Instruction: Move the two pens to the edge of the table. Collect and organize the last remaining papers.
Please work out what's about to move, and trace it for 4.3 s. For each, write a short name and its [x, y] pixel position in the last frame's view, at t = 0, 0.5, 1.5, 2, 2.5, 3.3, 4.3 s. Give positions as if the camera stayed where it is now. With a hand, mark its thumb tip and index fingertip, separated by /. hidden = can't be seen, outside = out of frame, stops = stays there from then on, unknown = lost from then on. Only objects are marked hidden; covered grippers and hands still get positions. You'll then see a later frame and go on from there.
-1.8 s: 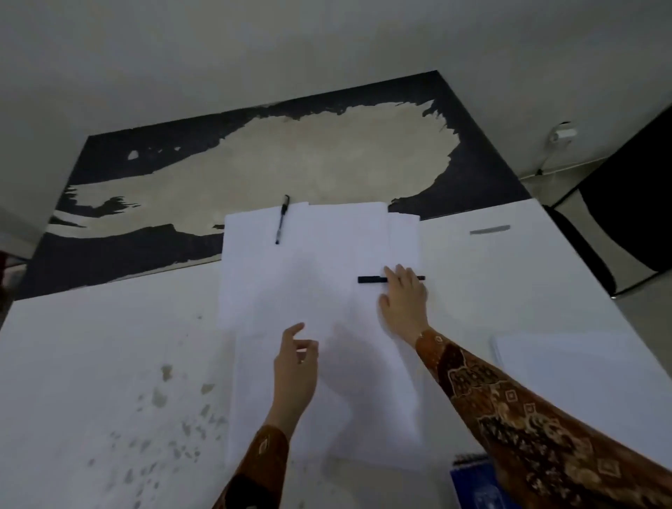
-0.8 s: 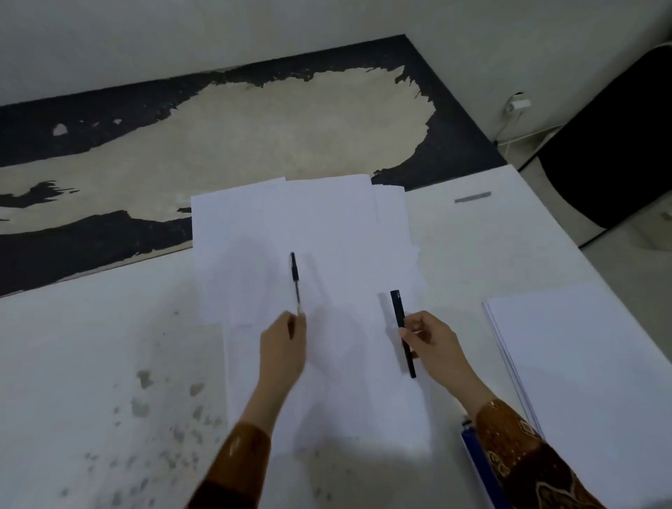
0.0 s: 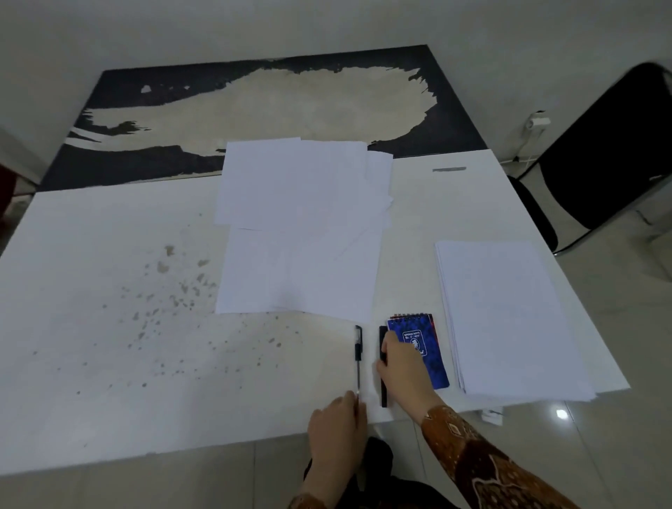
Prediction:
clear pen with black cap: [358, 362] [371, 364] [390, 371] stops
solid black pen: [383, 366] [384, 362] [406, 370] stops
bunch of loose white sheets: [302, 225] [302, 225] [299, 230] [301, 209] [297, 224] [281, 248] [274, 248]
left hand: [364, 407]/[358, 420] [373, 376]/[363, 386] [311, 293]/[302, 265] [296, 244]/[306, 255] [224, 191]/[242, 190] [205, 245]/[205, 245] [199, 240]/[201, 244]
right hand: [382, 355]/[385, 346] [376, 338]/[378, 344] [351, 259]/[359, 258] [354, 168]/[354, 167] [344, 199]/[341, 199] [320, 212]/[354, 196] [317, 211]/[329, 181]

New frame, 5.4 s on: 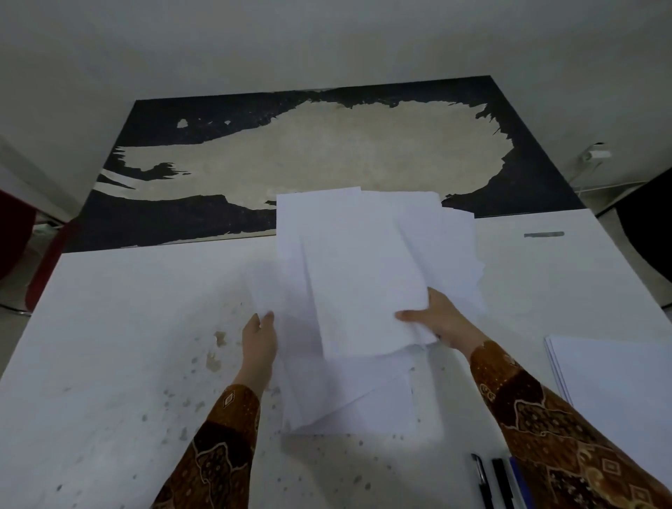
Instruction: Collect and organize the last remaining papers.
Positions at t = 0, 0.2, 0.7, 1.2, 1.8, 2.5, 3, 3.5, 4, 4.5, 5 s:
bunch of loose white sheets: [346, 315] [342, 316] [348, 315] [357, 311] [346, 311] [340, 325] [340, 324] [339, 320] [299, 332] [294, 336] [281, 342]
left hand: [271, 309]/[260, 311] [297, 303]/[280, 302] [294, 323]/[289, 303] [293, 325]/[286, 308] [289, 318]/[286, 309] [293, 318]/[284, 306] [289, 324]/[284, 308] [269, 315]/[264, 316] [240, 333]/[236, 325] [232, 338]/[231, 328] [229, 345]/[220, 334]
right hand: [393, 315]/[398, 294] [374, 326]/[387, 301] [416, 266]/[444, 233] [436, 251]/[447, 251] [446, 251]/[442, 245] [407, 271]/[447, 241] [454, 220]/[462, 220] [370, 317]/[390, 297] [367, 287]/[400, 261] [350, 273]/[380, 250] [350, 268]/[379, 230]

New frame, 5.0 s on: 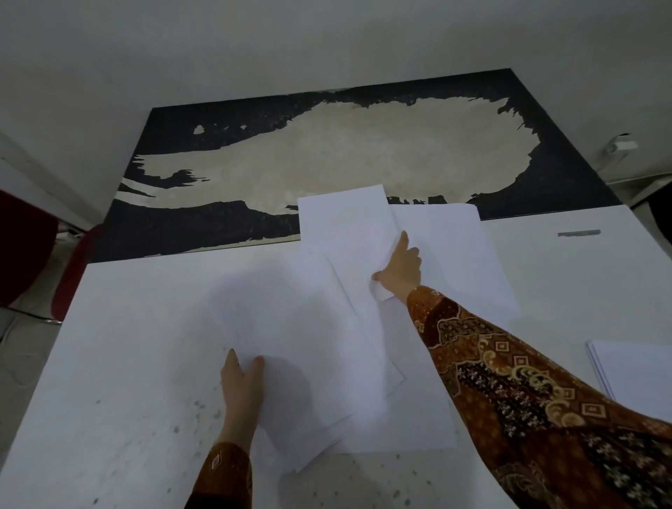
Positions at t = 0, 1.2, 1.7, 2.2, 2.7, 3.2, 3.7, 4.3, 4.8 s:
bunch of loose white sheets: [310, 352] [313, 382] [328, 384] [365, 359] [361, 364] [360, 361] [360, 367] [357, 373] [355, 370]
left hand: [257, 356]/[247, 344] [251, 392]/[242, 375] [271, 392]/[267, 369] [294, 376]/[302, 364] [310, 358]/[301, 350] [312, 358]/[300, 345] [310, 361]/[300, 348] stops
right hand: [376, 274]/[406, 234] [401, 366]/[425, 334] [459, 290]/[449, 273] [450, 332]/[428, 305] [438, 292]/[470, 267] [467, 292]/[481, 288] [514, 262]/[515, 258] [412, 341]/[417, 337] [420, 297]/[468, 259]

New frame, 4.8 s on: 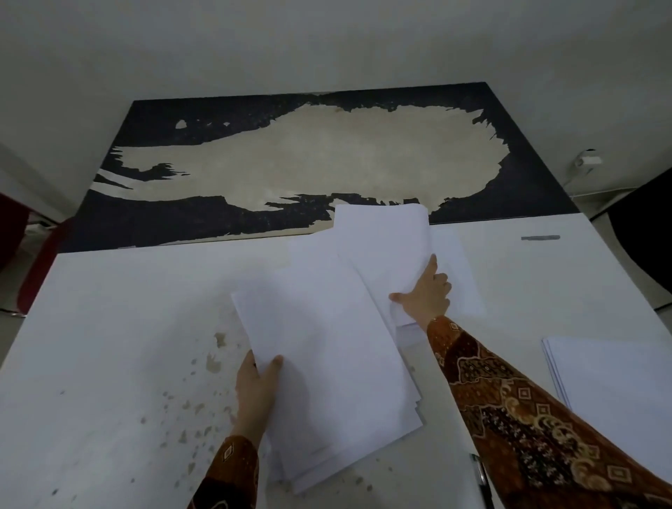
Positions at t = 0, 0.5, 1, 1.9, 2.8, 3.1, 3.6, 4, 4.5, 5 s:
bunch of loose white sheets: [326, 362] [319, 375] [322, 387] [307, 372] [310, 375] [304, 358] [286, 349] [284, 351] [284, 348] [302, 370]
left hand: [278, 353]/[268, 341] [269, 368]/[259, 355] [263, 384]/[264, 370] [265, 371]/[252, 358] [266, 373]/[255, 361] [256, 353]/[242, 334] [243, 343]/[231, 329] [244, 343]/[229, 330] [246, 341]/[228, 330] [257, 363]/[240, 348]
right hand: [391, 293]/[437, 258] [442, 253]/[447, 256] [422, 320]/[421, 314] [368, 300]/[403, 274] [391, 289]/[399, 277] [419, 275]/[417, 250] [383, 267]/[379, 233] [383, 269]/[380, 234] [389, 270]/[391, 240] [410, 234]/[417, 225]

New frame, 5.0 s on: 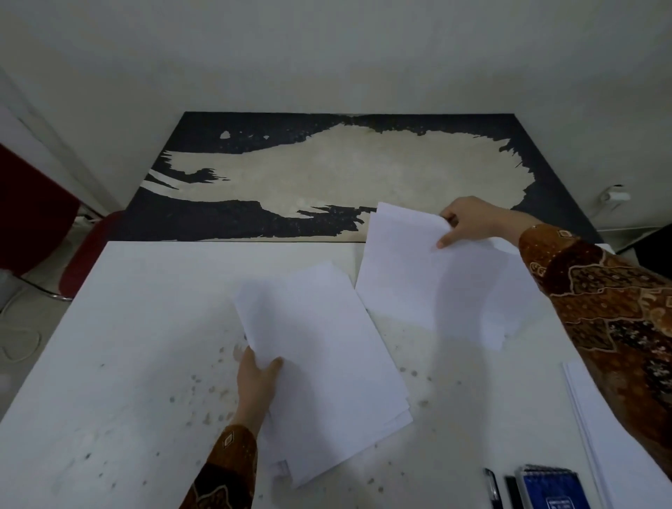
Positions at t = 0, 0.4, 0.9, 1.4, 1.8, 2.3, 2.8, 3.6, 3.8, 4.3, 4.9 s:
bunch of loose white sheets: [323, 367] [336, 396] [344, 390] [360, 352] [377, 305] [379, 327] [375, 345] [365, 338] [367, 344] [360, 355] [352, 341]
left hand: [281, 357]/[265, 342] [291, 382]/[283, 366] [292, 365]/[275, 364] [316, 358]/[311, 329] [322, 336]/[319, 316] [326, 325]/[310, 304] [319, 328]/[285, 313] [310, 329]/[300, 315] [309, 333]/[301, 316] [310, 350]/[297, 327] [317, 354]/[298, 335]
right hand: [436, 247]/[443, 240] [442, 214]/[437, 223] [397, 344]/[388, 340] [396, 337]/[403, 308] [441, 320]/[440, 296] [419, 354]/[437, 313] [420, 346]/[442, 310] [423, 352]/[425, 337] [418, 335]/[480, 284] [404, 325]/[417, 277] [413, 358]/[411, 332]

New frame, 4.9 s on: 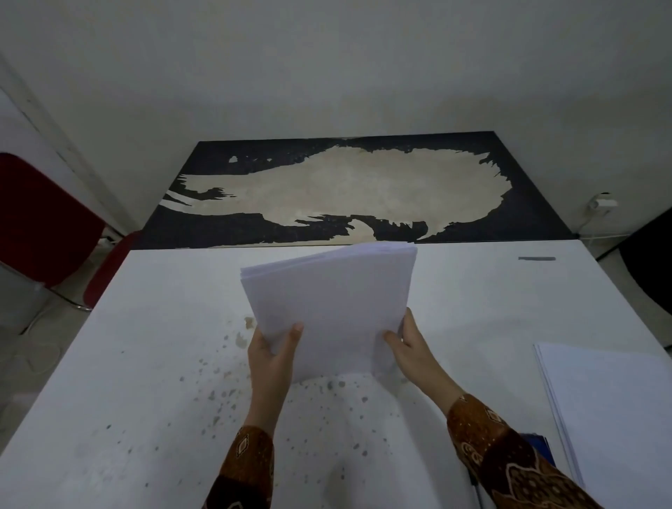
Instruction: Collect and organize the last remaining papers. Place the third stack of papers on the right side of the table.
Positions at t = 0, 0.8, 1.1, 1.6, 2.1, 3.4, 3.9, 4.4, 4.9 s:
bunch of loose white sheets: [332, 313] [611, 437] [669, 466] [654, 466] [647, 467] [652, 468] [653, 464] outside outside
neat stack of white paper: [611, 425] [611, 425] [611, 425] [611, 425] [611, 425] [560, 443] [555, 438] [609, 349] [618, 373]
left hand: [301, 322]/[287, 308] [542, 413]/[528, 381] [596, 441]/[574, 411] [601, 434]/[559, 402] [595, 433]/[570, 411] [600, 435]/[576, 415] [597, 431]/[564, 409] outside outside
right hand: [386, 328]/[382, 304] outside outside outside outside outside outside outside outside

